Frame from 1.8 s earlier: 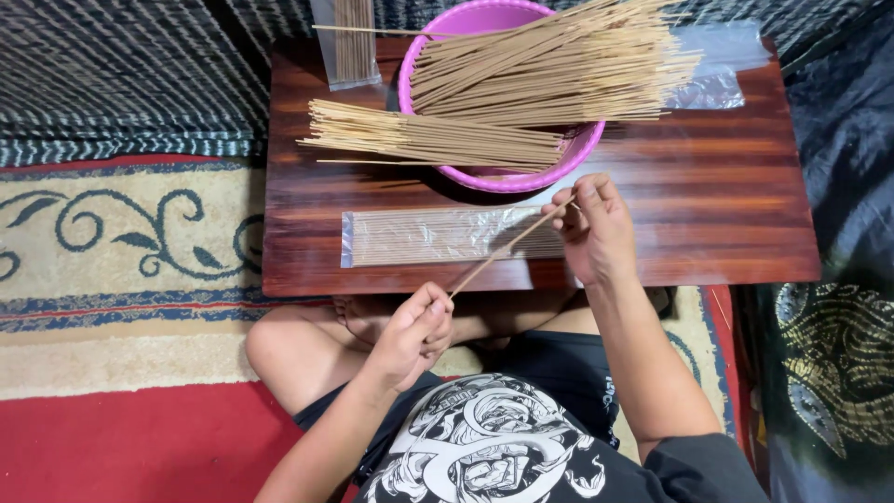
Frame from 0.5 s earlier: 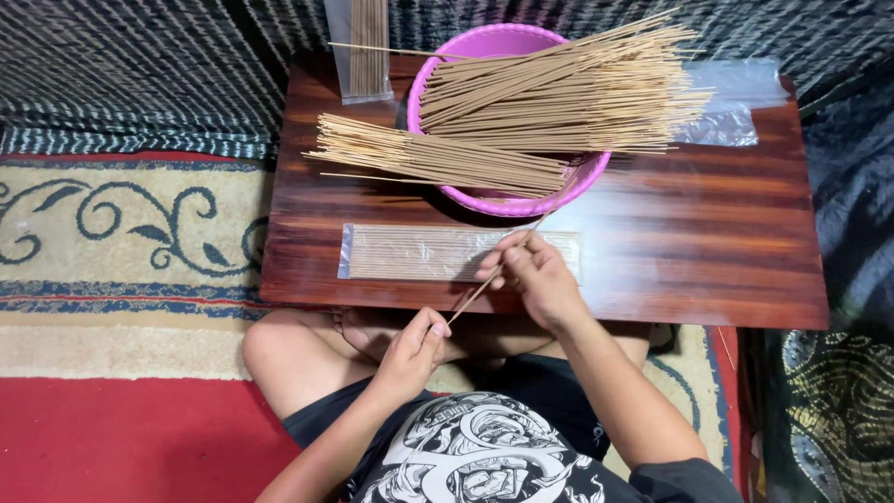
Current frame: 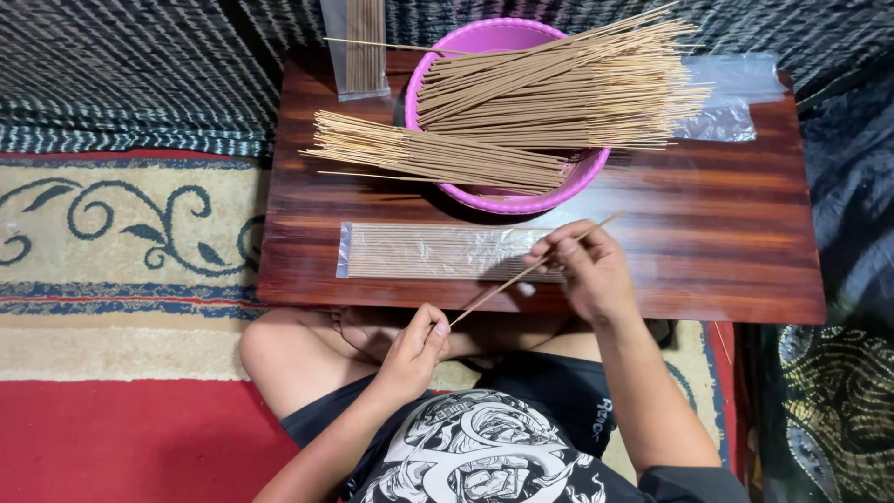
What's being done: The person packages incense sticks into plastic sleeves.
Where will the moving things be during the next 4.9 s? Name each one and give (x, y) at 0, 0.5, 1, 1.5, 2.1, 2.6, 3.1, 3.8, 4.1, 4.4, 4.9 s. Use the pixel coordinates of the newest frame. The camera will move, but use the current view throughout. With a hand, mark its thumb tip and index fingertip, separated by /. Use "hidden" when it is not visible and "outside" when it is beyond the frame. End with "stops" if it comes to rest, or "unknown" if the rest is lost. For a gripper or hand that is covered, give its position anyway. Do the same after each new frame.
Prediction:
single tan incense stick: (529, 270) (520, 285) (528, 188) (582, 126) (606, 106) (610, 109) (606, 104) (607, 114) (607, 107) (613, 114) (618, 115)
left hand: (441, 323)/(448, 332) (428, 331)/(431, 337) (482, 226)/(502, 236) (502, 169)/(509, 167) (497, 147)/(496, 148) (508, 149)/(503, 145) (502, 151)/(496, 144) (505, 150)/(501, 145) (500, 143)/(495, 142) (512, 155)/(505, 153) (514, 158)/(510, 160)
right hand: (563, 242)/(553, 239) (592, 248)/(585, 243) (556, 154)/(552, 151) (660, 82)/(642, 89) (644, 87)/(626, 92) (615, 99)/(601, 103) (641, 85)/(628, 86) (573, 115)/(571, 111) (689, 73)/(671, 76) (564, 131)/(558, 125) (558, 145)/(554, 140)

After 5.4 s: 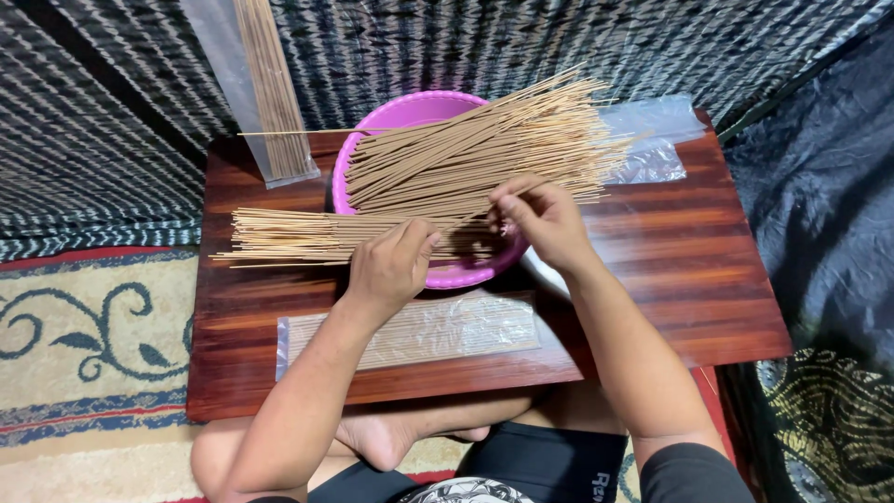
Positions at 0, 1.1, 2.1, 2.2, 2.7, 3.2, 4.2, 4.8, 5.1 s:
right hand: (497, 201)/(491, 195) (497, 195)/(495, 188) (495, 200)/(489, 192) (547, 170)/(539, 159) (509, 185)/(507, 185) (533, 172)/(527, 169) (513, 185)/(503, 181) (497, 191)/(490, 190) (595, 144)/(585, 137)

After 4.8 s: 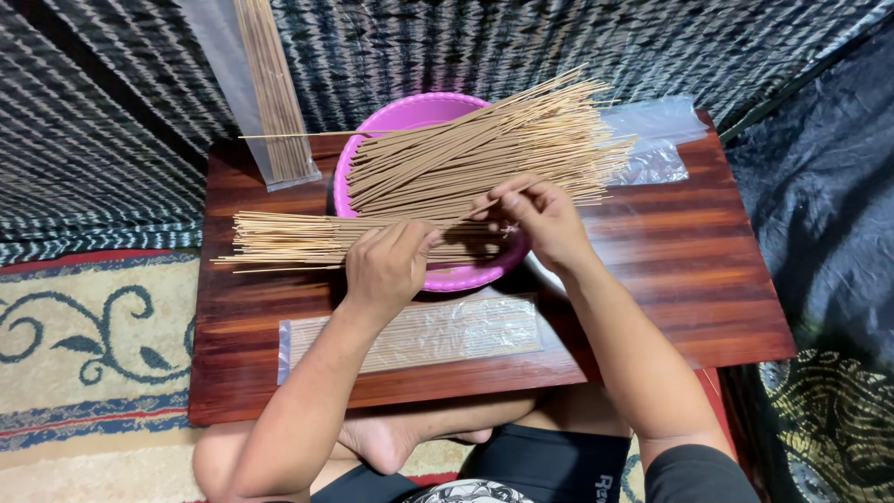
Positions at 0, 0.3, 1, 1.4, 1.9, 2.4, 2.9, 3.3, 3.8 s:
right hand: (499, 193)/(492, 192) (597, 144)/(587, 138) (549, 163)/(539, 160) (570, 155)/(559, 149) (599, 145)/(583, 138) (524, 182)/(512, 179) (532, 176)/(523, 171) (490, 201)/(484, 200) (531, 174)/(520, 172)

